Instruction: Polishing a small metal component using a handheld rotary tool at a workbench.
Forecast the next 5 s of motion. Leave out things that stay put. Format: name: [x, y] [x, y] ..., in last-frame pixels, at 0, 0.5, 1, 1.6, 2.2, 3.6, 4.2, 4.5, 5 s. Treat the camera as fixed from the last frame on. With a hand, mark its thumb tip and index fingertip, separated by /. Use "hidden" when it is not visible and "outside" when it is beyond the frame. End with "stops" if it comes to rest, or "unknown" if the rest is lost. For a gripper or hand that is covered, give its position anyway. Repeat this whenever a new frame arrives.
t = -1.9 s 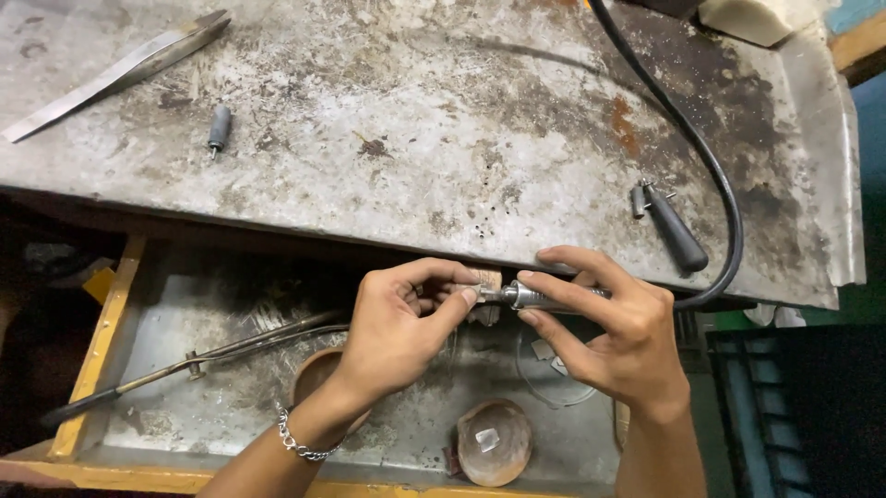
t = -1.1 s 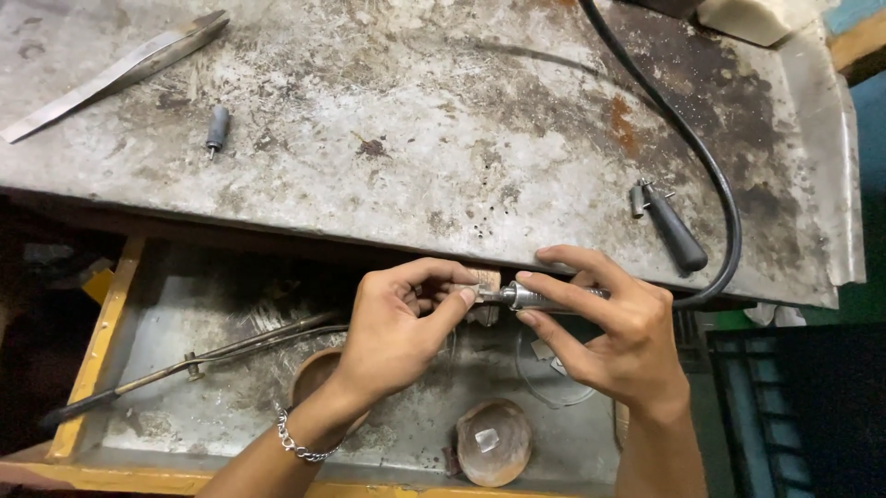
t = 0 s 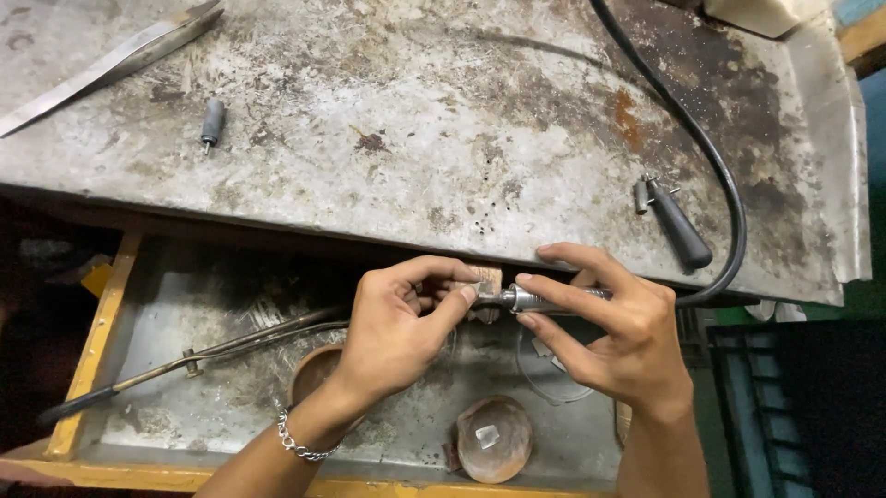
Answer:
small square metal piece: [480, 290] [480, 291] [480, 291] [480, 292] [482, 291] [481, 292] [462, 284] [479, 288] [476, 286]
silver rotary tool handpiece with black cable: [547, 300] [545, 302] [547, 302] [546, 303] [548, 303] [549, 304] [574, 294] [581, 296] [580, 297]
right hand: [520, 313]/[521, 280] [518, 317]/[520, 285] [522, 314]/[522, 281] [521, 315]/[522, 284] [523, 314]/[522, 284] [521, 316]/[523, 284] [544, 304]/[553, 270] [551, 309]/[557, 271] [553, 310]/[556, 273]

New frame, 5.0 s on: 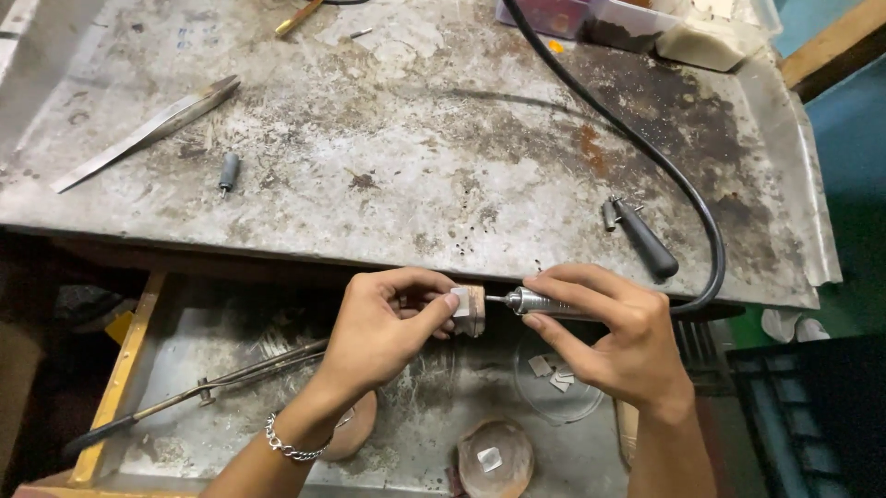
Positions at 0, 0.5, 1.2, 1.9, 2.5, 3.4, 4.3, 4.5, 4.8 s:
silver rotary tool handpiece with black cable: [551, 304] [539, 304] [538, 304] [539, 304] [533, 305] stops
right hand: [528, 318]/[527, 284] [517, 318]/[518, 283] [516, 318]/[516, 284] [517, 320]/[517, 284] [513, 318]/[511, 284] stops

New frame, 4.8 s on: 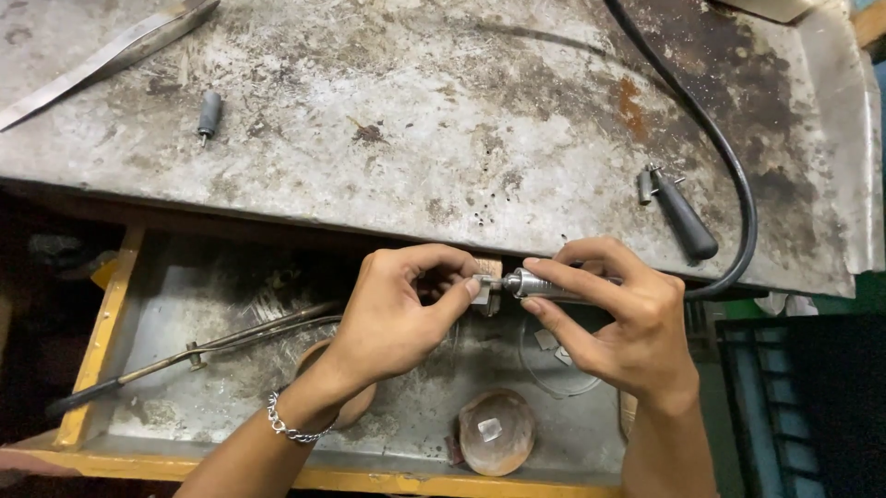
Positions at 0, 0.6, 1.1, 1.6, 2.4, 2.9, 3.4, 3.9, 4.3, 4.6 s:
right hand: [526, 296]/[532, 265] [526, 297]/[532, 266] [525, 298]/[530, 267] [525, 299]/[529, 271] [525, 305]/[526, 275] [525, 304]/[530, 271] [522, 313]/[524, 278] stops

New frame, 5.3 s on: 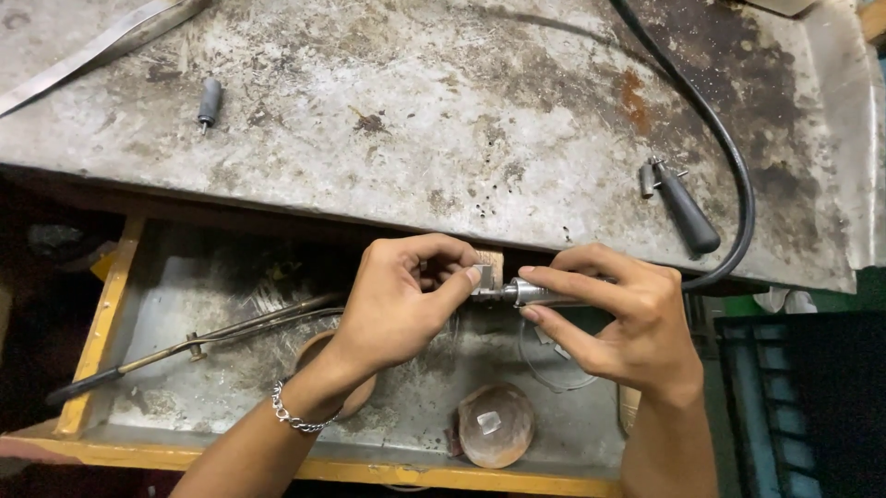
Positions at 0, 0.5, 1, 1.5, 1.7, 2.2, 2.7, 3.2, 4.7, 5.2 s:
right hand: [523, 306]/[523, 273] [524, 304]/[524, 272] [523, 307]/[523, 272] [522, 306]/[523, 270] [525, 298]/[528, 265] [525, 302]/[527, 266] [525, 297]/[529, 264] [526, 291]/[532, 257] [523, 303]/[524, 268] [521, 306]/[521, 271]

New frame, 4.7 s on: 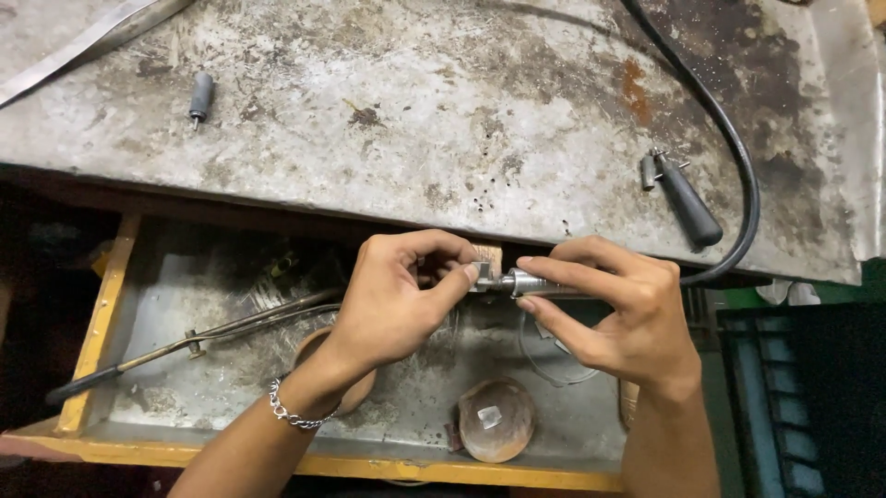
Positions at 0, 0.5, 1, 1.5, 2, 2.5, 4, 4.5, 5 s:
small square metal piece: [480, 275] [480, 275] [478, 277] [478, 278] [475, 277] [464, 270] [460, 272] [458, 271] [464, 280]
silver rotary tool handpiece with black cable: [547, 284] [545, 286] [548, 277] [549, 274] [568, 265] [573, 268] [570, 271] [550, 264] [544, 265]
left hand: [477, 264]/[483, 267] [474, 264]/[479, 269] [474, 266]/[478, 268] [474, 265]/[478, 270] [474, 267]/[476, 269] [464, 266]/[487, 248] [458, 264]/[458, 280] [460, 266]/[460, 272] [462, 272]/[465, 278]
right hand: [521, 298]/[522, 262] [520, 300]/[520, 265] [523, 290]/[528, 257] [525, 286]/[531, 253] [546, 274]/[557, 238] [546, 280]/[552, 240] [542, 282]/[547, 245] [525, 280]/[529, 246] [517, 279]/[514, 247]

